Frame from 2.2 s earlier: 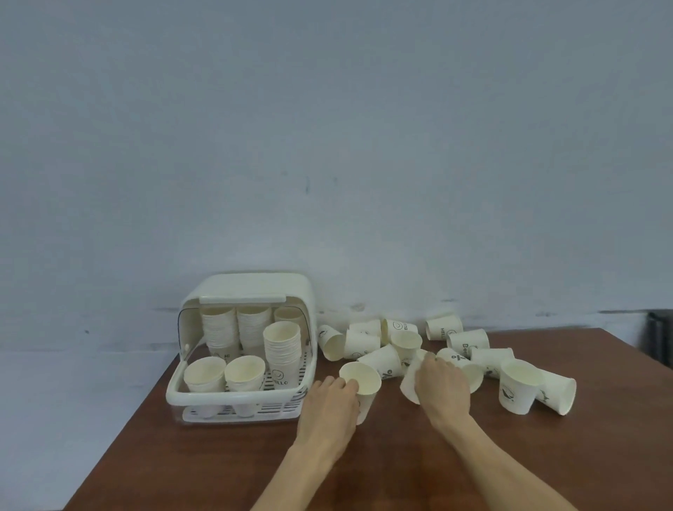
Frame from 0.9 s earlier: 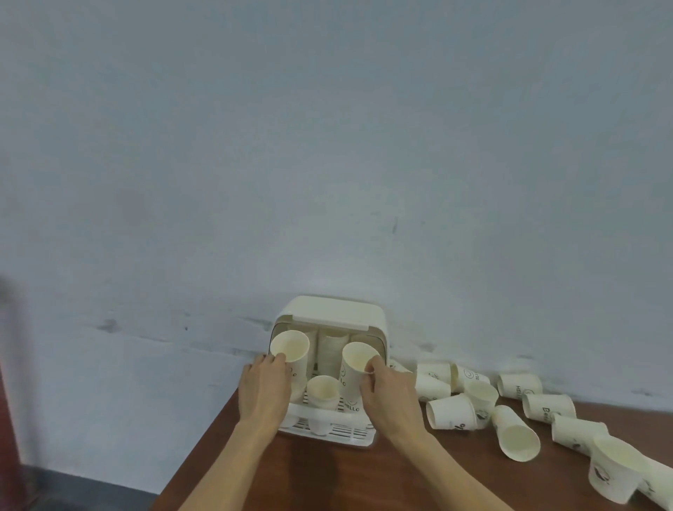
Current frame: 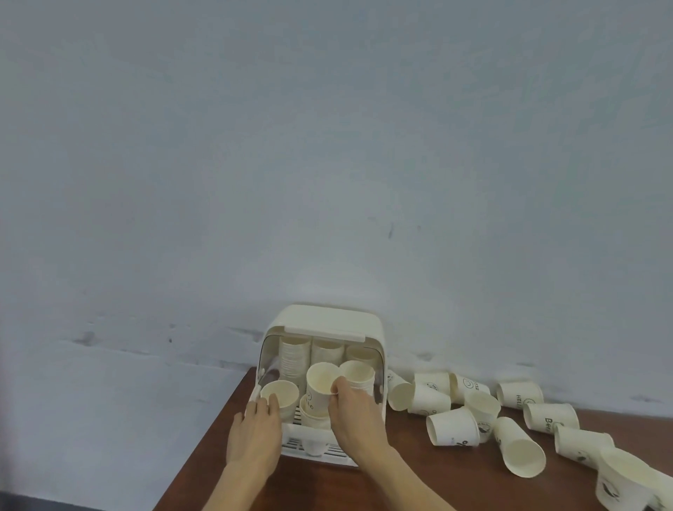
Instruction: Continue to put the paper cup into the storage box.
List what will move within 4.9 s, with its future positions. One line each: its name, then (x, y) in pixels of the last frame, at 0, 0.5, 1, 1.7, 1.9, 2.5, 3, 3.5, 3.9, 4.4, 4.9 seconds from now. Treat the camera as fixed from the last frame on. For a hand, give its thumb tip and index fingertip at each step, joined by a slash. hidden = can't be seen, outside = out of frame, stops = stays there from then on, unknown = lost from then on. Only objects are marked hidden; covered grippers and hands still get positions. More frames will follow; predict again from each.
white paper cup: (322, 388) (318, 404) stops
white paper cup: (518, 448) (518, 448) (518, 448) (518, 448) (518, 448) (518, 448) (524, 448) (520, 460) (484, 450) (385, 388) (291, 364)
white paper cup: (625, 480) (625, 480) (625, 480) (625, 480) (625, 480) (624, 479) (618, 482) (586, 471) (531, 440) (449, 397) (361, 373)
left hand: (264, 427)/(271, 385) (270, 438)/(275, 383) (321, 434)/(321, 391) (477, 485)/(477, 444) (505, 500)/(506, 458) (508, 492)/(517, 458) (501, 481)/(503, 447) (490, 473)/(497, 463) (470, 442)/(467, 444) (377, 388)/(373, 394) (285, 379)/(281, 380)
right hand: (338, 393)/(336, 392) (337, 423)/(331, 401) (408, 434)/(399, 406) (594, 488)/(584, 467) (633, 504)/(625, 482) (648, 507)/(640, 495) (645, 504)/(636, 493) (611, 493)/(602, 483) (549, 456)/(544, 454) (464, 410)/(461, 410) (372, 385)/(372, 390)

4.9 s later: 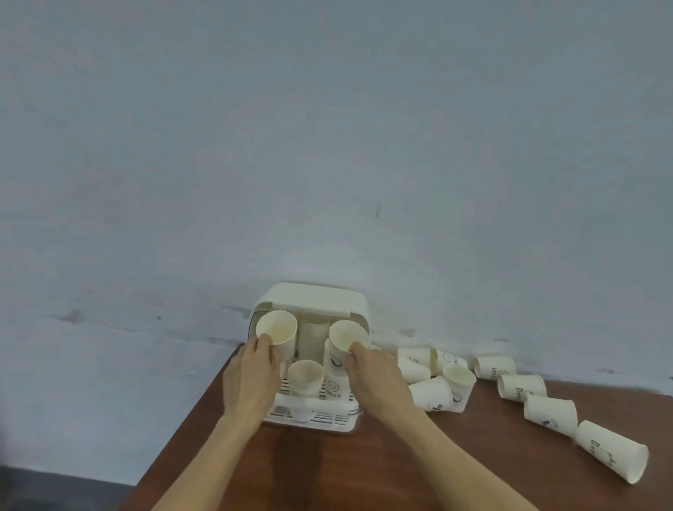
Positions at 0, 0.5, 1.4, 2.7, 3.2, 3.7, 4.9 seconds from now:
white paper cup: (278, 337) (266, 364) stops
white paper cup: (345, 346) (318, 345) (302, 373) stops
white paper cup: (431, 395) (431, 395) (431, 395) (431, 395) (433, 394) (419, 386) (324, 341)
white paper cup: (459, 387) (459, 387) (459, 387) (459, 387) (479, 392) (493, 404) (387, 349)
left hand: (272, 351)/(268, 352) (256, 379)/(254, 380) (258, 398)/(257, 362) (417, 409)/(424, 386) (437, 405)/(450, 385) (416, 404)/(427, 386) (315, 335)/(318, 325)
right hand: (354, 356)/(355, 361) (323, 354)/(328, 363) (313, 398)/(310, 370) (461, 401)/(456, 383) (486, 400)/(486, 391) (506, 414)/(502, 403) (400, 353)/(399, 351)

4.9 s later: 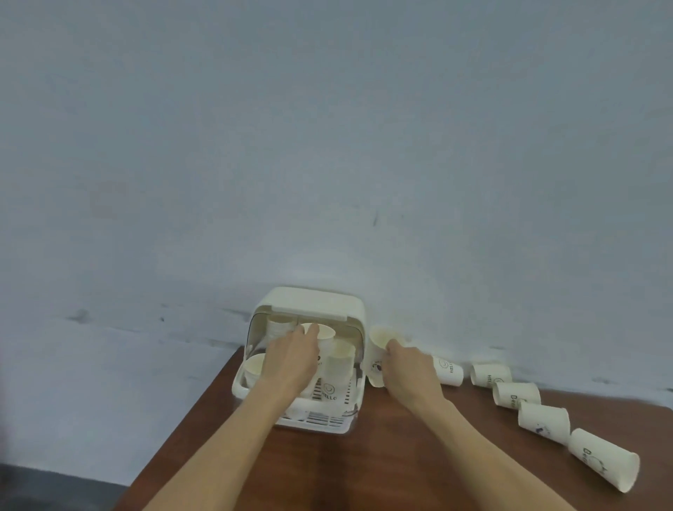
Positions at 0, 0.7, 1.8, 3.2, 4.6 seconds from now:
white paper cup: (320, 342) (261, 332) (264, 365) stops
white paper cup: (381, 352) (322, 347) (302, 360) (301, 370) (301, 370)
left hand: (311, 336)/(314, 327) (253, 342)/(252, 337) (248, 392)/(253, 355) (274, 389)/(277, 354) (376, 415)/(373, 381)
right hand: (393, 355)/(392, 354) (331, 348)/(332, 352) (314, 377)/(308, 369) (351, 399)/(341, 380) (401, 380)/(398, 369)

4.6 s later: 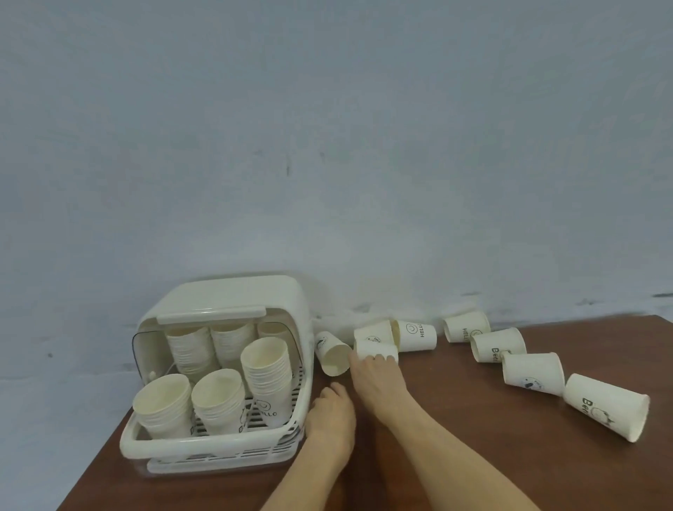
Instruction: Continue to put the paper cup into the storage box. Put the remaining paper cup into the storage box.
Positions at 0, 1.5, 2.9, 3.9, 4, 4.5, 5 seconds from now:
white paper cup: (333, 353) (343, 362) (141, 363) (160, 396) stops
white paper cup: (376, 352) (400, 384) (249, 363) (213, 383) (215, 385) stops
left hand: (335, 418)/(327, 375) (336, 402)/(326, 367) (129, 365)/(134, 368) (137, 424)/(146, 398) stops
right hand: (362, 365)/(357, 351) (413, 437)/(407, 429) (261, 390)/(256, 397) (227, 400)/(220, 391) (228, 404)/(220, 392) (232, 412)/(221, 393) (234, 415)/(219, 392)

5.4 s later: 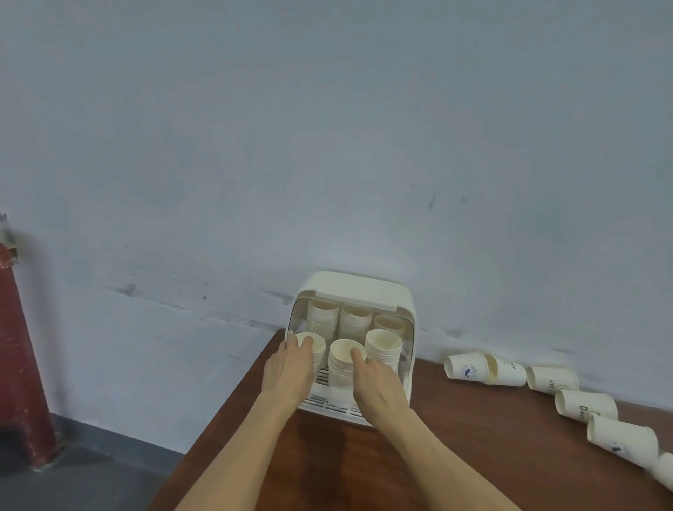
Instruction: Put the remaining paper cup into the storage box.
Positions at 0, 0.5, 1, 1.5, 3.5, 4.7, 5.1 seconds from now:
white paper cup with blue logo: (623, 440) (623, 440) (623, 440) (623, 440) (631, 445) (448, 384) (351, 339)
white paper cup with deer print: (664, 471) (664, 471) (664, 471) (664, 471) outside (506, 400) (415, 350)
left hand: (305, 356)/(307, 338) (364, 352)/(360, 343) (457, 386)/(447, 376) (568, 447)/(556, 431) (621, 453)/(629, 441) (459, 389)/(449, 374) (353, 334)/(346, 336)
right hand: (367, 372)/(356, 354) (426, 383)/(418, 364) (531, 412)/(522, 387) outside/(670, 480) outside (535, 427)/(538, 426) (438, 372)/(436, 368)

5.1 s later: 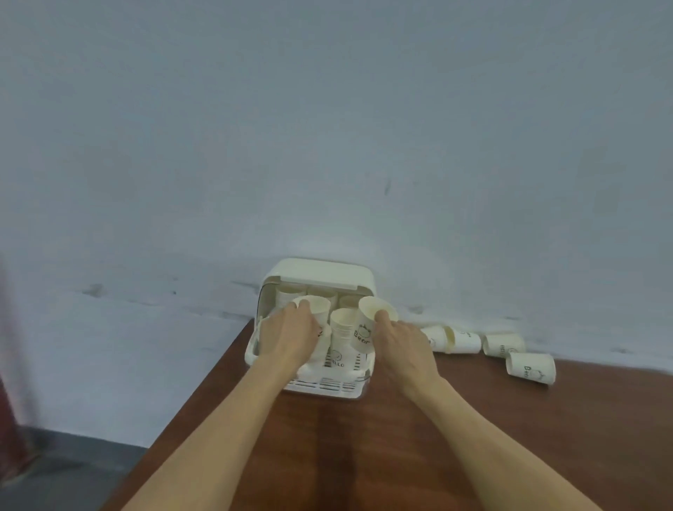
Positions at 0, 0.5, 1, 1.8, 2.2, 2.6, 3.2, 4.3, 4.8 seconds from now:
white paper cup with blue logo: (313, 317) (278, 301) (277, 327) stops
white paper cup with deer print: (371, 322) (326, 305) (318, 310) (311, 332) stops
white paper cup with blue logo: (434, 338) (434, 338) (434, 338) (434, 338) (434, 338) (434, 338) (434, 338) (425, 331) (440, 352)
white paper cup with deer print: (531, 367) (531, 367) (531, 367) (531, 367) (531, 367) (531, 367) (531, 365) (518, 359) (505, 370)
left hand: (311, 310)/(305, 313) (269, 301)/(268, 301) (266, 333)/(266, 328) (293, 342)/(295, 318) (366, 357)/(371, 329) (441, 372)/(443, 349) (447, 368)/(450, 354) (424, 346)/(432, 335) (423, 365)/(435, 345)
right hand: (389, 337)/(387, 334) (341, 304)/(339, 303) (339, 338)/(331, 324) (328, 341)/(323, 334) (424, 355)/(417, 338) (521, 390)/(520, 380) (543, 373)/(556, 373) (544, 377)/(534, 358) (531, 383)/(521, 359)

